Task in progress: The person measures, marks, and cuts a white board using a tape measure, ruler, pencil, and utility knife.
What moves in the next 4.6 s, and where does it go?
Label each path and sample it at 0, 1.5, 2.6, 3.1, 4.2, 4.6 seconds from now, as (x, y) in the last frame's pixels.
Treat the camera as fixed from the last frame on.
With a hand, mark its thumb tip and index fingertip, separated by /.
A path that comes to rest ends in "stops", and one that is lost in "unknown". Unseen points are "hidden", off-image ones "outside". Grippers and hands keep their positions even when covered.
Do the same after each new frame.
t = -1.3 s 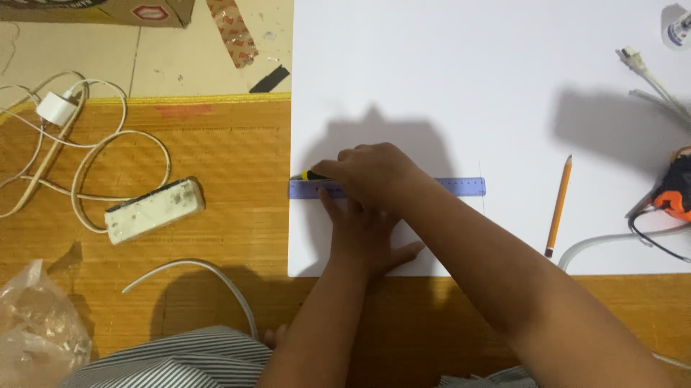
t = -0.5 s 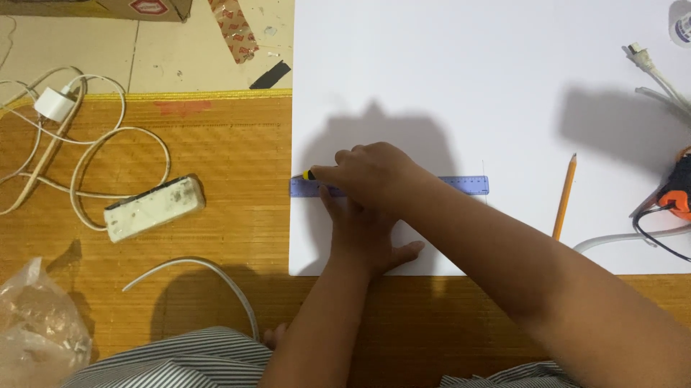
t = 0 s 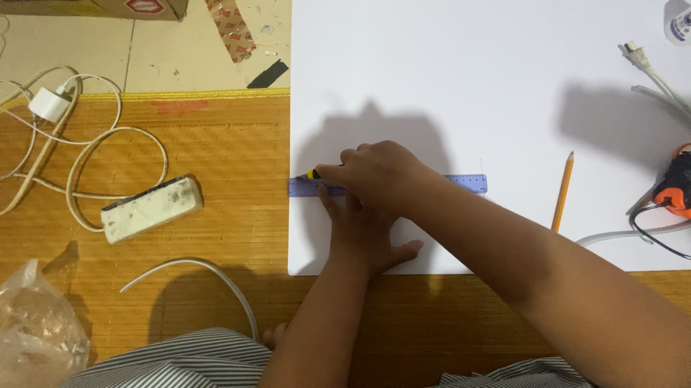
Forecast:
blue plastic ruler: (453, 183) (347, 185) (385, 185) stops
yellow and black utility knife: (316, 174) (339, 170) (373, 171) (388, 170) (444, 169) (452, 168)
right hand: (371, 187)/(329, 172) (395, 179)/(351, 171) (425, 178)/(381, 170) (441, 179)/(397, 167) (482, 168)/(442, 162) (491, 167)/(456, 162)

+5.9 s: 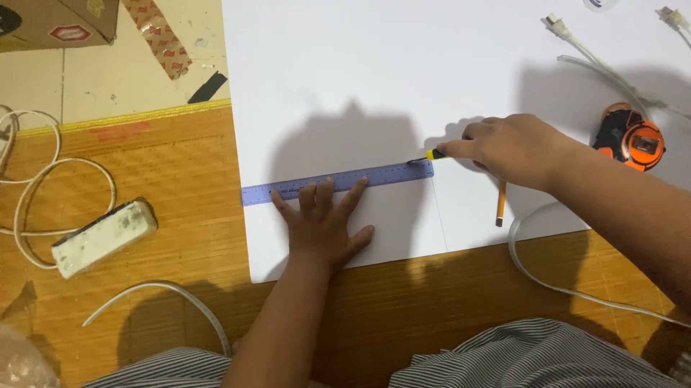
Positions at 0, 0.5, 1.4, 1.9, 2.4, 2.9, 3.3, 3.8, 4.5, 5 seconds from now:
blue plastic ruler: (339, 181) (339, 183) (342, 181) (330, 186) (332, 184) (334, 184) (333, 182) (332, 177) (385, 201) (396, 216)
yellow and black utility knife: (437, 153) (444, 155) (455, 154) (450, 157) (455, 157) (462, 154) (463, 152) (511, 155) (636, 200) (636, 200)
left hand: (374, 231)/(359, 187) (370, 226)/(358, 180) (381, 221)/(366, 181) (434, 226)/(417, 170) (435, 227)/(417, 167) (431, 229)/(417, 165) (432, 227)/(417, 164) (423, 221)/(415, 165) (293, 203)/(247, 184) (274, 203)/(242, 200)
right hand: (487, 156)/(453, 150) (490, 158)/(451, 148) (498, 159)/(461, 150) (487, 158)/(450, 152) (493, 159)/(456, 150) (503, 157)/(463, 149) (503, 155)/(463, 145) (504, 168)/(484, 143) (427, 228)/(430, 197) (449, 238)/(450, 216)

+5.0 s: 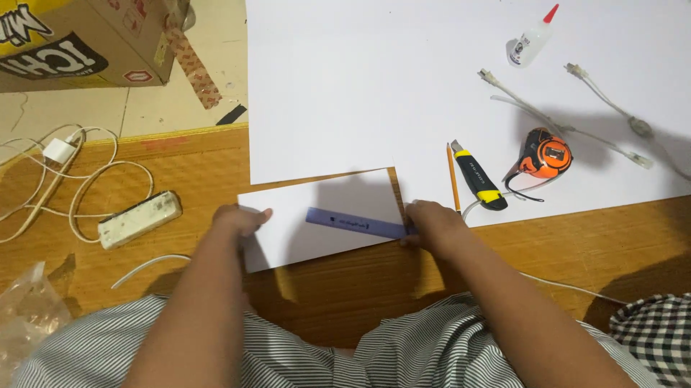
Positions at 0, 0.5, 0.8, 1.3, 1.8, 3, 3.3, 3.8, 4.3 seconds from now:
blue plastic ruler: (367, 226) (446, 140) stops
large white board: (459, 102) (459, 102) (459, 102) (459, 102) (459, 102) (459, 102) (466, 74) (462, 69) (478, 59)
small rectangular white board piece: (322, 217) (303, 166) (377, 159) (393, 141) (355, 162) (300, 122) (309, 114) (292, 91) (300, 95)
left hand: (268, 218)/(242, 217) (223, 153)/(218, 148) (279, 137)/(280, 135) (389, 159)/(388, 152) (233, 129)/(217, 127) (276, 153)/(260, 172) (280, 160)/(275, 171) (250, 117)/(246, 125) (258, 131)/(253, 131)
right hand: (409, 245)/(411, 227) (459, 155)/(500, 125) (473, 166)/(478, 153) (420, 198)/(418, 189) (477, 202)/(474, 201) (410, 217)/(425, 185) (414, 222)/(413, 190) (424, 201)/(424, 169) (422, 208)/(429, 176)

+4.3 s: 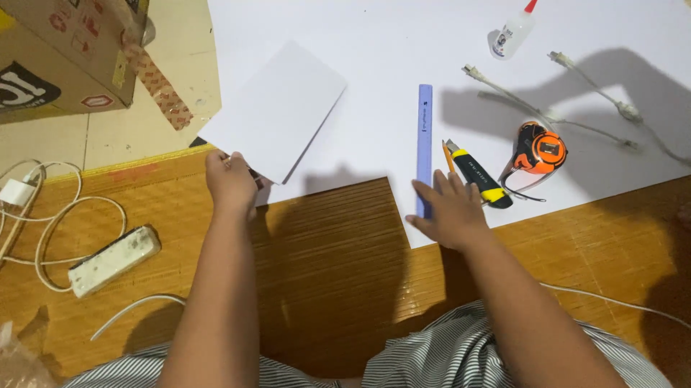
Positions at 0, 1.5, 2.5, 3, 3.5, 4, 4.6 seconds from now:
blue plastic ruler: (424, 150) (447, 138) (443, 133) stops
small rectangular white board piece: (276, 112) (331, 159) (339, 140) stops
orange pencil: (449, 162) (477, 157) (451, 169) stops
glue bottle with red cap: (514, 32) (514, 32) (514, 32) (514, 32) (514, 32) (493, 21) (492, 34)
long white LED strip: (572, 290) (572, 290) (425, 197) (470, 162) (417, 166) (420, 160) (426, 168)
left hand: (234, 154)/(229, 154) (342, 219)/(320, 182) (398, 225)/(392, 233) (293, 235)/(294, 240) (353, 173)/(340, 144) (343, 145)/(327, 118) (338, 143)/(331, 124)
right hand: (412, 219)/(416, 186) (468, 193)/(488, 189) (502, 142)/(489, 147) (562, 123)/(580, 102) (491, 80)/(533, 61) (475, 46)/(522, 1) (493, 49)/(503, 45)

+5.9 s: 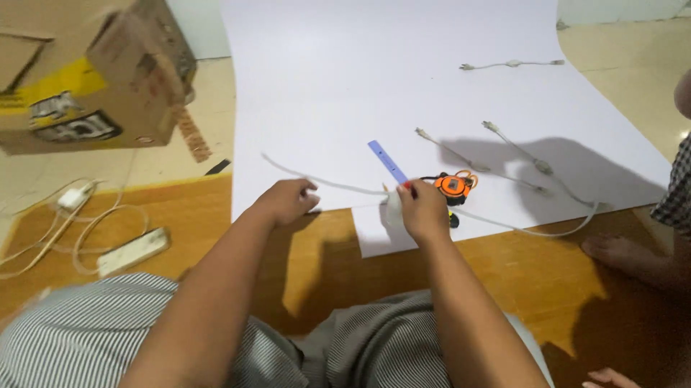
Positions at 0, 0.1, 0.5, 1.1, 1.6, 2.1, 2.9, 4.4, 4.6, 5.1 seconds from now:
glue bottle with red cap: (395, 206) (410, 209) (439, 167) (437, 163) (441, 153) stops
long white LED strip: (459, 211) (459, 211) (459, 211) (459, 211) (413, 190) (398, 170) (423, 183) (317, 116) (306, 129) (322, 154)
left hand: (313, 204)/(314, 192) (309, 202)/(309, 190) (296, 198)/(294, 187) (300, 204)/(299, 190) (297, 194)/(298, 172) (307, 184)/(309, 178) (274, 186)/(278, 192) (246, 101)/(258, 103) (202, 108)/(211, 105) (245, 158)/(248, 159)
right hand: (400, 187)/(402, 194) (422, 195)/(422, 196) (452, 156)/(455, 160) (444, 154)/(456, 150) (370, 208)/(369, 200) (407, 187)/(417, 198) (483, 175)/(478, 177) (393, 172)/(391, 167) (394, 168)/(397, 170) (387, 97)/(387, 59)

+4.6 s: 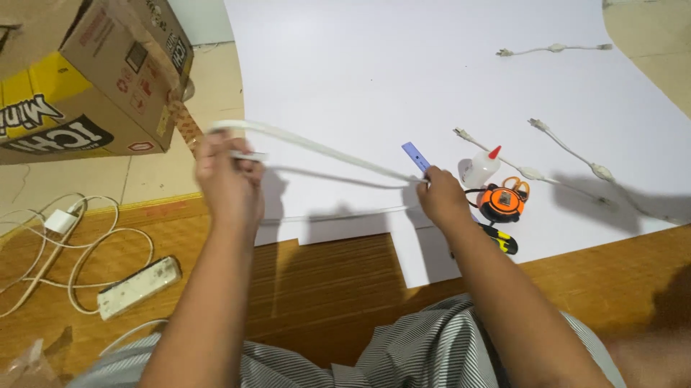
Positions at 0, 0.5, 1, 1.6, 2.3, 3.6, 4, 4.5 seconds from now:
small rectangular white board piece: (358, 210) (358, 210) (358, 210) (359, 195) (367, 194) (359, 198) stops
orange pencil: (446, 202) (446, 202) (441, 221) (391, 161) (392, 171) (373, 181) stops
long white LED strip: (335, 154) (350, 178) (355, 148) stops
left hand: (208, 138)/(219, 133) (255, 178)/(258, 178) (283, 164)/(266, 158) (324, 231)/(312, 197) (335, 227)/(323, 193) (321, 203)/(325, 195) stops
right hand: (425, 181)/(427, 182) (422, 104)/(421, 59) (444, 194)/(454, 206) (401, 162)/(396, 168) (389, 190)/(386, 188) (363, 199)/(365, 198) stops

